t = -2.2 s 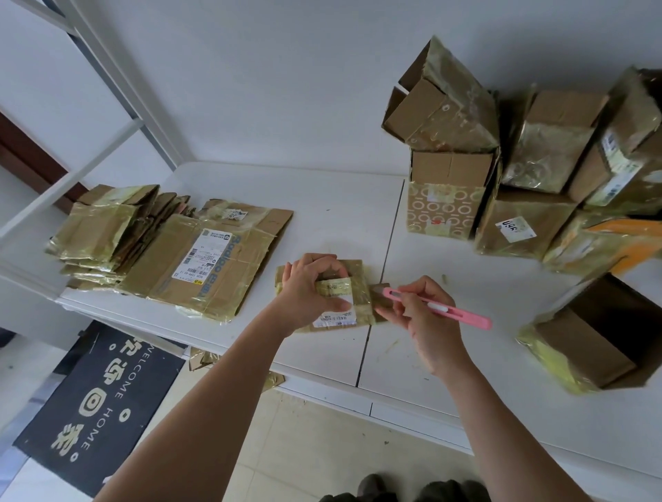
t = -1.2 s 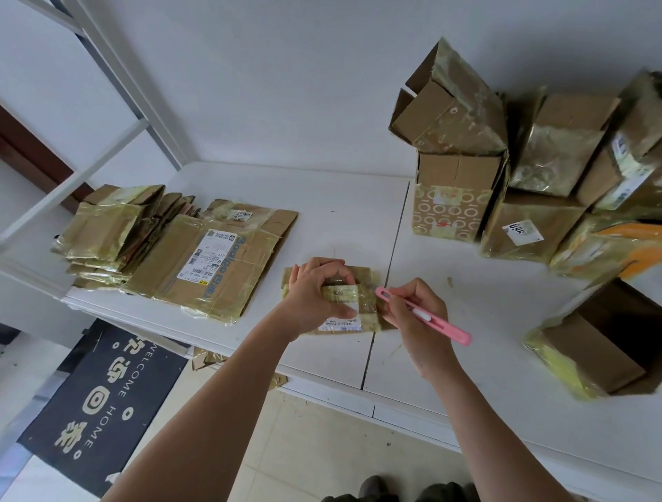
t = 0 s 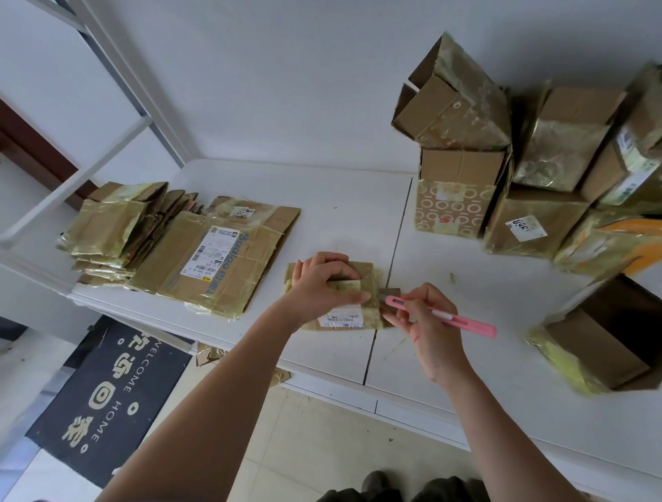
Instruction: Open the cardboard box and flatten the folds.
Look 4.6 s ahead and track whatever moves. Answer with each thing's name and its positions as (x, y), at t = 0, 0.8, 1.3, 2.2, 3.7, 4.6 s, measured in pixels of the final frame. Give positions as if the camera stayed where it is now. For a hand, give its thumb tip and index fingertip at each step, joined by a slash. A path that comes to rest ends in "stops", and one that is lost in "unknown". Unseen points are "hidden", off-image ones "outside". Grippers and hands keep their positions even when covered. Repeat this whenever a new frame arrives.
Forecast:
small taped cardboard box with white labels: (339, 297) (340, 298) (340, 298) (348, 325) (342, 316) (347, 301)
pink utility knife: (441, 316) (439, 312) (437, 311) (453, 340) stops
left hand: (369, 298)/(363, 281) (367, 296)/(364, 283) (366, 295)/(362, 282) (348, 275)/(328, 301) (327, 303)/(313, 276) (310, 292)/(316, 296)
right hand: (400, 301)/(406, 313) (398, 297)/(402, 302) (398, 303)/(403, 309) (404, 311)/(398, 284) (362, 310)/(358, 303) (364, 303)/(375, 265)

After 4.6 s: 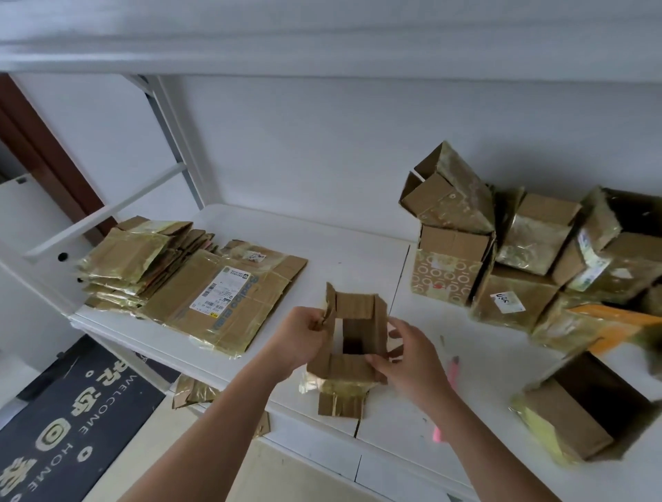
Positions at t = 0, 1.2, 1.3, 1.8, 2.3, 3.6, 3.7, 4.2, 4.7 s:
small taped cardboard box with white labels: (350, 350) (346, 344) (347, 345) (348, 344) (330, 343) (328, 376) (331, 373) (334, 367) (344, 348)
left hand: (317, 337)/(324, 342) (335, 330)/(291, 305) (331, 334)/(295, 310) (327, 333)/(305, 312) (275, 341)/(290, 341) (301, 361)/(308, 336) (308, 365)/(306, 341) (318, 377)/(307, 350) (294, 348)/(300, 336)
right hand: (365, 353)/(377, 319) (398, 332)/(389, 302) (397, 333)/(388, 304) (395, 334)/(386, 309) (389, 362)/(363, 364) (344, 382)/(340, 348) (352, 373)/(339, 341) (345, 371)/(345, 338) (359, 390)/(363, 354)

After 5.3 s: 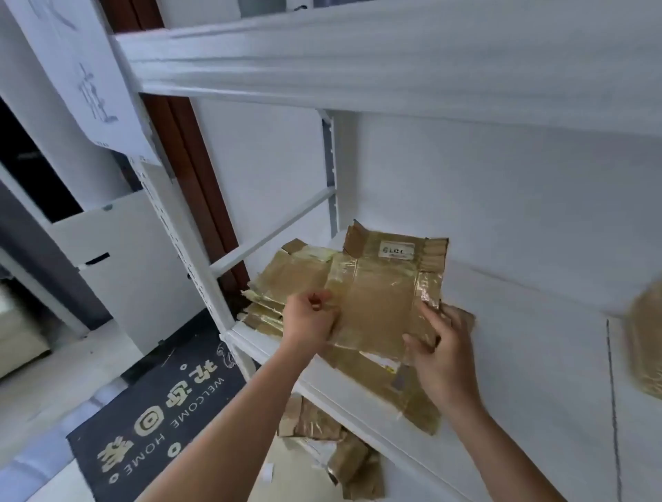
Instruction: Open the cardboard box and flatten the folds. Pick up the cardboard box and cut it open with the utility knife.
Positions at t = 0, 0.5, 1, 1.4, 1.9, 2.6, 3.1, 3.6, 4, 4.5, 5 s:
small taped cardboard box with white labels: (383, 295) (302, 279) (309, 289) (299, 270) (302, 263) stops
small taped cardboard box with printed lettering: outside outside outside outside outside outside outside (636, 400) (605, 470) outside (636, 500)
left hand: (330, 310)/(329, 298) (271, 287)/(274, 281) (283, 308)/(303, 282) (303, 273)/(309, 257) (449, 350)/(449, 321) outside (647, 364)/(618, 329) (581, 337)/(575, 333) (634, 426)/(580, 438) (628, 444)/(611, 485) (622, 471)/(599, 484)
right hand: (405, 338)/(415, 303) (304, 300)/(323, 281) (305, 306)/(325, 291) (334, 293)/(333, 272) (521, 388)/(537, 371) outside outside outside outside outside outside

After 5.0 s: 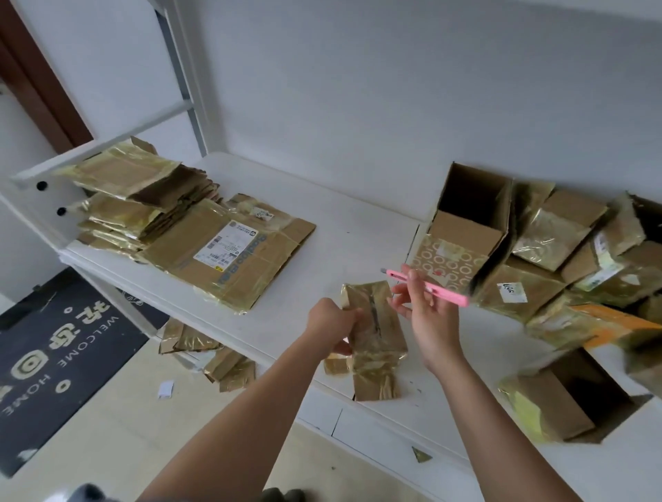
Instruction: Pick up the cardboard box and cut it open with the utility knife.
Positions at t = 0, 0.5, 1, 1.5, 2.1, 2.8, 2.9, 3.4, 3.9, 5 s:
pink utility knife: (426, 288) (397, 306) (423, 352) (460, 388) (454, 350) (439, 341) (443, 342) (439, 336) (429, 338) (448, 360)
left hand: (362, 314)/(349, 326) (361, 311)/(348, 326) (360, 310)/(346, 320) (366, 309)/(368, 278) (380, 318)/(382, 285) stops
right hand: (409, 275)/(399, 269) (379, 290)/(384, 302) (396, 340)/(409, 354) (437, 352)/(435, 362) (440, 321)/(439, 331) (428, 314)/(431, 329) (431, 313)/(433, 328) (429, 309)/(432, 324) (422, 315)/(425, 325) (424, 333)/(432, 348)

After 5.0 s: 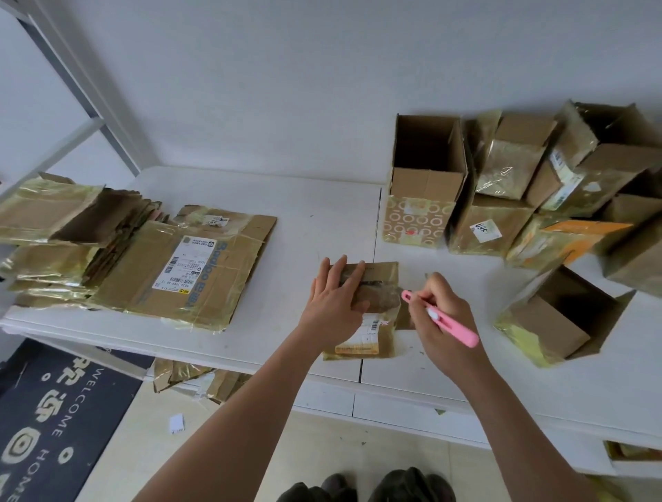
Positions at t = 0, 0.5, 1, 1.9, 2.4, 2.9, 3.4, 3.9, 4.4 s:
pink utility knife: (440, 318) (440, 279) (445, 302) (431, 299) (448, 313) (438, 301) (462, 317) (448, 326) (448, 326)
small taped cardboard box with printed lettering: (366, 308) (370, 310) (357, 302) (358, 302) (357, 302) (360, 303) (363, 301) (349, 314) (337, 310)
left hand: (363, 297)/(359, 258) (376, 296)/(370, 258) (365, 271)/(342, 263) (366, 309)/(360, 265) (367, 308)/(363, 266) (366, 308)/(364, 266) (383, 285)/(359, 258) (343, 284)/(324, 289) (329, 288)/(317, 298)
right hand: (410, 297)/(421, 310) (416, 260)/(422, 268) (428, 275)/(430, 284) (409, 278)/(414, 291) (414, 297)/(426, 308) (410, 280)/(421, 293) (442, 297)/(447, 302) (397, 294)/(391, 271) (330, 292)/(349, 270)

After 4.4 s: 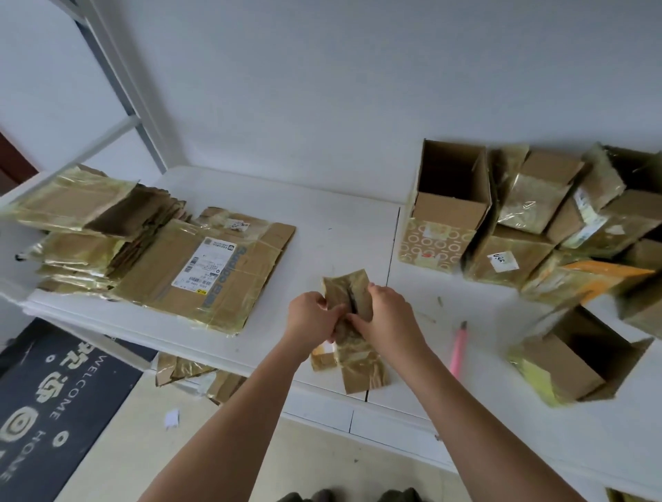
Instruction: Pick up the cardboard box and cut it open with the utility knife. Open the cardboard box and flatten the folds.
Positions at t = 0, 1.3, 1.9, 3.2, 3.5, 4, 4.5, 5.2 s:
pink utility knife: (457, 357) (457, 357) (457, 357) (448, 304) (419, 298) (407, 296) (417, 302) (414, 301)
small taped cardboard box with printed lettering: (351, 327) (356, 328) (354, 330) (359, 317) stops
left hand: (345, 304)/(331, 313) (355, 305)/(326, 294) (347, 305)/(332, 313) (365, 291)/(351, 280) (359, 290)/(349, 279) (353, 291)/(354, 289) (352, 288)/(353, 288) (351, 288)/(355, 294)
right hand: (346, 308)/(366, 288) (373, 313)/(370, 301) (373, 314)/(367, 305) (416, 288)/(415, 286) (393, 278)/(395, 285) (384, 278)/(385, 287) (388, 291)/(392, 301) (383, 293)/(391, 308)

